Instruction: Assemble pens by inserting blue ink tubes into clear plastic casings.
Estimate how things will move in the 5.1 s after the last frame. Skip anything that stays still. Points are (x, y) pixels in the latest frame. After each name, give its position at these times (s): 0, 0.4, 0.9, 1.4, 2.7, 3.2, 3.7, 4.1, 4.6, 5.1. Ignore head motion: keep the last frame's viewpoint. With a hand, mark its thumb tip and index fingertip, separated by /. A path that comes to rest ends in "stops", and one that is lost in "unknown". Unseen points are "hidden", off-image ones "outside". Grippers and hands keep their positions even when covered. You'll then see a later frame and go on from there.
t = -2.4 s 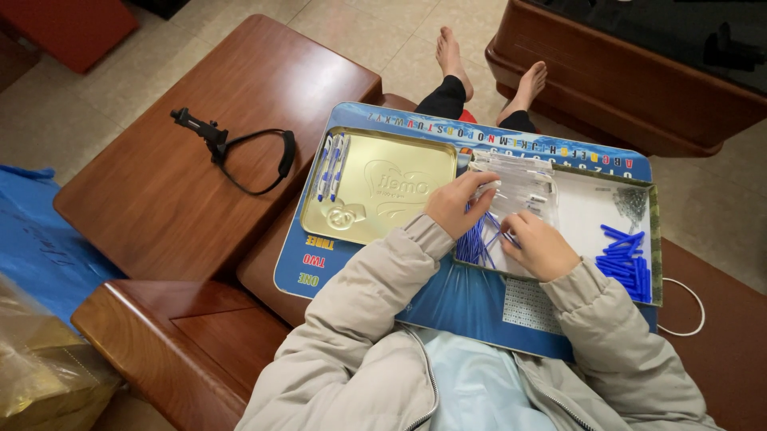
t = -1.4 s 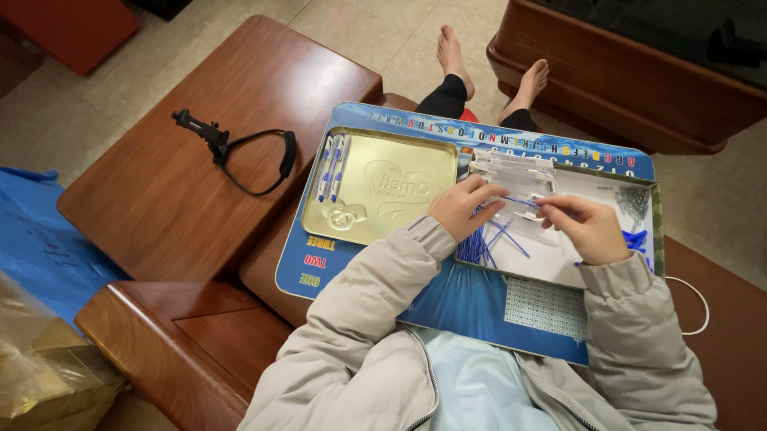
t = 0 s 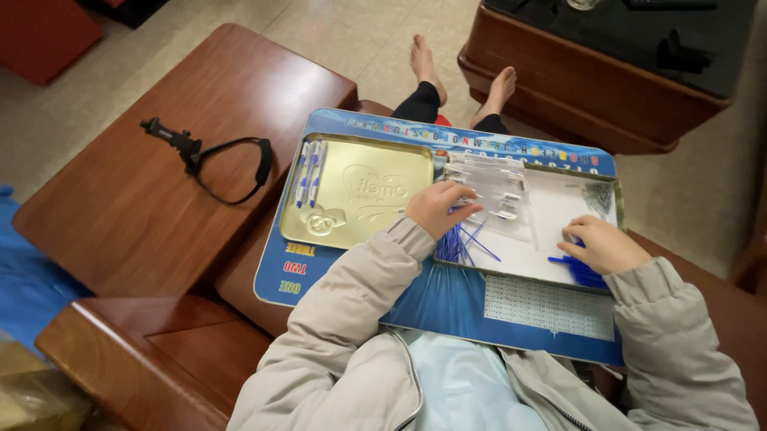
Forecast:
clear plastic pen casing: (455, 206) (462, 198) (467, 204) (460, 212) (465, 220) (467, 223) (466, 222) (467, 220) (447, 204) (434, 207)
blue plastic pen plunger: hidden (592, 223) (583, 231) (579, 211) (499, 216) (494, 221) (491, 220) (492, 218) hidden hidden
left hand: (480, 208)/(472, 199) (483, 198)/(484, 188) (481, 203)/(486, 195) (480, 209)/(478, 201) (490, 219)/(490, 212) (495, 223)/(496, 215) (492, 221)/(492, 213) (492, 221)/(493, 211) (446, 179)/(461, 204) (422, 162)/(437, 189)
right hand: (558, 245)/(563, 239) (583, 228)/(583, 224) (583, 225)/(586, 227) (575, 218)/(579, 214) (511, 218)/(514, 207) (498, 226)/(504, 220) (496, 226)/(491, 218) (500, 223)/(493, 213) (514, 217)/(502, 206) (511, 218)/(499, 208)

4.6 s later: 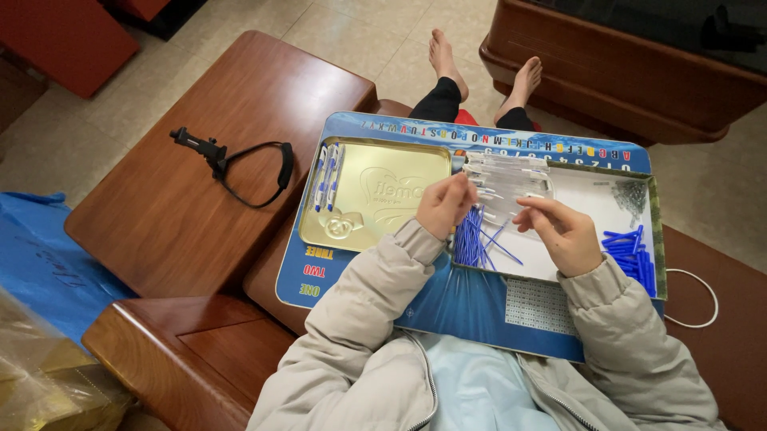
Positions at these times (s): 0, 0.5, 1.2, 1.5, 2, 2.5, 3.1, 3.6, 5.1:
clear plastic pen casing: (460, 200) (447, 203) (446, 204) (440, 202) (439, 202) (394, 158) (348, 173) (354, 171) (343, 171)
left hand: (458, 174)/(474, 199) (434, 157)/(450, 185) (427, 162)/(448, 192) (428, 160)/(438, 189) (422, 158)/(437, 192) (396, 149)/(404, 131) (354, 176)/(355, 166) (356, 193)/(357, 181) (351, 187)/(345, 188)
right hand: (531, 212)/(519, 201) (528, 213)/(516, 203) (522, 219)/(509, 210) (520, 220)/(507, 210) (518, 221)/(504, 213) (518, 221)/(503, 210) (513, 224)/(498, 215) (509, 229)/(495, 220) (510, 228)/(496, 222)

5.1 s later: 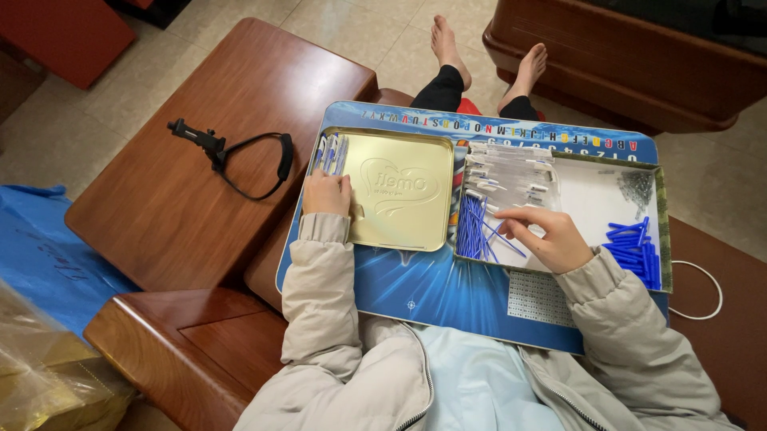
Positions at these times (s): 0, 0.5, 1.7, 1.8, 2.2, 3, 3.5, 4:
left hand: (349, 180)/(343, 181) (350, 178)/(343, 178) (355, 177)/(349, 174) (356, 176)/(350, 175) (359, 176)/(354, 174) (476, 168)/(483, 173) (481, 177)/(484, 182) (480, 177)/(483, 184)
right hand: (510, 222)/(496, 216) (509, 222)/(496, 215) (525, 218)/(527, 200) (523, 219)/(526, 201) (524, 210)/(526, 205) (616, 169)/(623, 161) (616, 183)/(623, 188) (617, 177)/(622, 185)

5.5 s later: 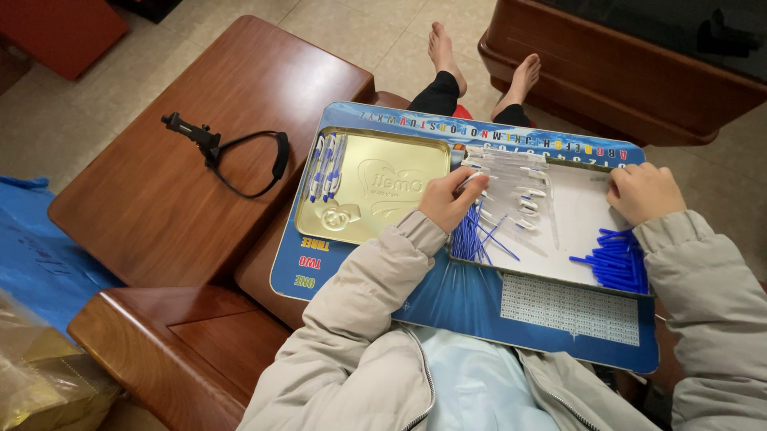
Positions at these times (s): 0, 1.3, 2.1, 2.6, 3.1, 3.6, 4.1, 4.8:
clear plastic pen casing: (469, 183) (486, 213) (487, 213) (487, 215) (487, 204) (484, 202) (484, 202) (481, 208)
thin blue ink tube: (500, 244) (500, 244) (500, 244) (500, 244) (500, 244) (500, 244) (497, 240) (518, 202)
left hand: (484, 179)/(485, 185) (507, 214)/(510, 203) (505, 213)/(510, 204) (508, 216)/(513, 205) (504, 204)/(509, 190) (500, 201)/(504, 189) (499, 200)/(503, 187) (499, 207)/(494, 202)
right hand: (613, 188)/(617, 191) (519, 209)/(512, 196) (518, 212)/(509, 197) (518, 213)/(509, 189) (509, 232)/(517, 220) (519, 236)/(517, 227) (505, 249)/(507, 243) (552, 201)/(546, 194)

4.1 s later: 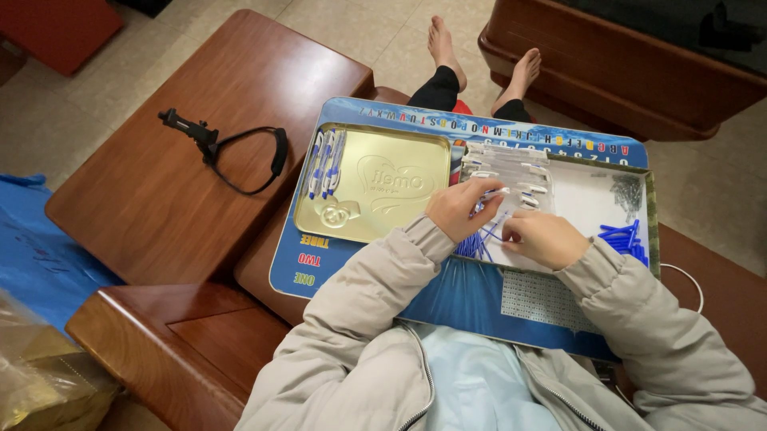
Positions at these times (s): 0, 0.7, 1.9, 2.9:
thin blue ink tube: (497, 237) (518, 198) (520, 205) hidden
left hand: (500, 196)/(504, 183) (499, 204)/(495, 198) (508, 210)/(492, 205) (507, 213)/(495, 205)
right hand: (505, 246)/(507, 240) (553, 198)/(547, 191) (551, 211)/(542, 200) (596, 236)/(595, 233)

